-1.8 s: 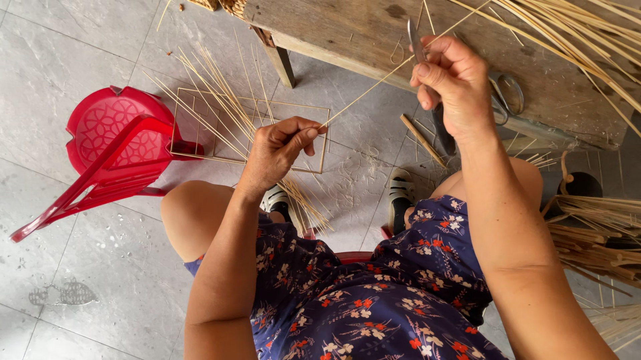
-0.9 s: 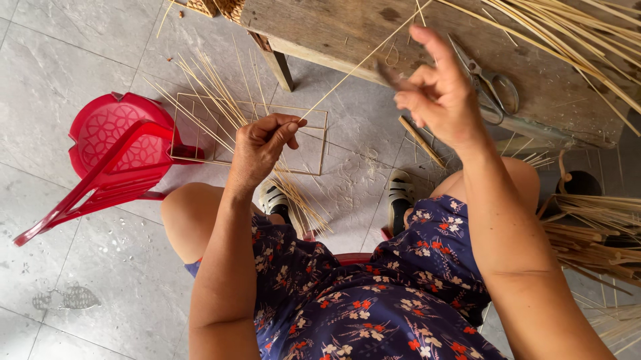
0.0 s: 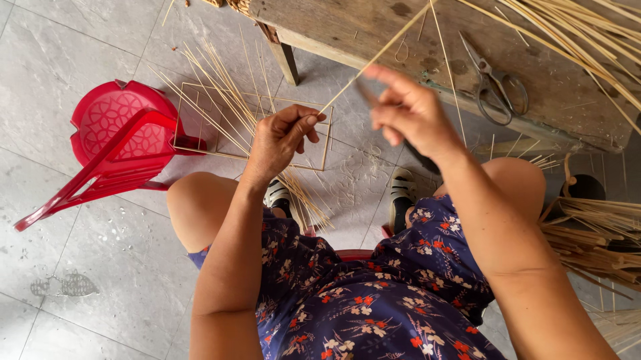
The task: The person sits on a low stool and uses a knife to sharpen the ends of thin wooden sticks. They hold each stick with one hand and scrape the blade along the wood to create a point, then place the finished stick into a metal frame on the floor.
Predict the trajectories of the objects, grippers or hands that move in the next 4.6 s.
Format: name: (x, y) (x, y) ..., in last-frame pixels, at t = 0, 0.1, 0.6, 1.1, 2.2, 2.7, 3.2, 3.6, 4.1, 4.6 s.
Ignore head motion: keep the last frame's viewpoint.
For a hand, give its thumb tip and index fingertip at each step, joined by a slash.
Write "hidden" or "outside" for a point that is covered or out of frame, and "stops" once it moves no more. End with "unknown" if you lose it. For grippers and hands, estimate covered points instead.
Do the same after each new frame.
black-handled knife: (395, 127) (378, 135) (380, 126) (420, 98) (375, 134) (388, 116) (405, 105) (447, 84) (457, 97) (392, 115)
thin wooden stick: (376, 57) (394, 58) (389, 58) (399, 60) (392, 59) (389, 56) (390, 60) (397, 66) (364, 55) (396, 56)
left hand: (316, 118)/(322, 117) (321, 119)/(328, 118) (326, 123)/(330, 120) (320, 127)/(325, 125) (320, 119)/(325, 117) (323, 119)/(327, 114) (319, 124)/(324, 121) (310, 130)/(314, 126) (300, 117)/(306, 114) (330, 116)/(337, 111)
right hand: (376, 110)/(369, 74) (356, 122)/(346, 93) (358, 108)/(353, 90) (408, 69)/(409, 52) (354, 117)/(346, 91) (368, 95)/(365, 77) (390, 79)/(390, 62) (445, 49)/(446, 37) (458, 61)/(451, 35) (375, 95)/(372, 73)

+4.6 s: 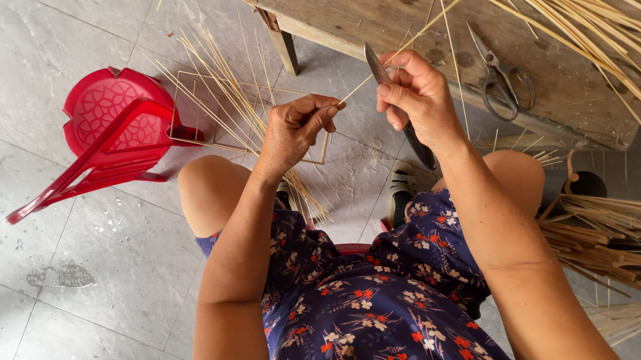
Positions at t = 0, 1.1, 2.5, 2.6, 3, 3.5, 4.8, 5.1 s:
black-handled knife: (398, 108) (498, 74) (441, 86) (461, 76) (518, 76) (388, 120) (524, 77) (471, 80)
thin wooden stick: (403, 48) (388, 51) (401, 55) (404, 55) (350, 37) (402, 45) (370, 57) (287, 21)
left hand: (335, 109)/(342, 105) (307, 116)/(312, 111) (314, 115)/(317, 107) (314, 115)/(317, 109) (298, 103)/(301, 94) (330, 105)/(336, 104) (293, 114)/(299, 115) (267, 78)/(273, 76)
right hand: (381, 88)/(378, 66) (511, 23)/(513, 10) (434, 51)/(437, 31) (456, 41)/(459, 25) (554, 8)/(552, 3) (366, 102)/(360, 79) (557, 7)/outside (473, 39)/(476, 2)

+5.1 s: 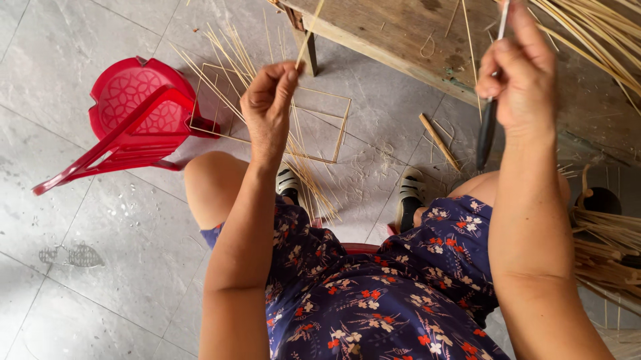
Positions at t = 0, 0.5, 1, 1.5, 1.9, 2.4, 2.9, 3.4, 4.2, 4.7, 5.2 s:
black-handled knife: (494, 85) (391, 144) (389, 155) (423, 120) (413, 127) (466, 98) (545, 87) (498, 98) (417, 129) (437, 120) (481, 99)
thin wooden stick: (316, 16) (311, 55) (341, 146) (349, 116) (353, 120) (347, 128) (351, 129) (310, 120) (353, 122) (354, 128) (356, 129)
left hand: (291, 72)/(297, 69) (283, 80)/(287, 66) (325, 150)/(336, 148) (344, 128)/(354, 135) (348, 132)/(356, 138) (327, 147)/(336, 156) (306, 161)/(313, 168) (308, 128)/(319, 129) (348, 137)/(355, 132) (345, 147)/(353, 143) (334, 155)/(342, 151)
right hand: (500, 44)/(506, 7) (373, 131)/(344, 116) (374, 138)/(342, 112) (400, 96)/(380, 70) (394, 107)/(380, 86) (455, 65)/(450, 43) (558, 42)/(559, 30) (504, 51)/(498, 29) (397, 106)/(384, 89) (420, 93)/(413, 78) (470, 66)/(466, 49)

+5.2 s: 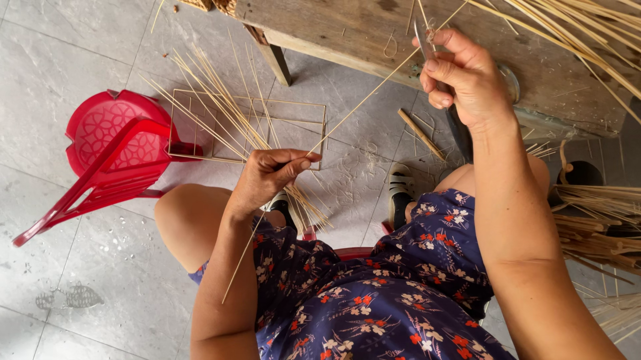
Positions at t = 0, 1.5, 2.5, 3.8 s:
black-handled knife: (444, 92) (498, 79) (437, 116) (410, 119)
thin wooden stick: (327, 136) (264, 135) (307, 133) (379, 84)
left hand: (308, 164)/(316, 159) (259, 157)/(267, 149) (319, 119)/(326, 113) (343, 139)/(349, 131)
right hand: (428, 61)/(421, 45) (495, 49)/(497, 6) (412, 114)/(404, 99) (388, 95)/(379, 87)

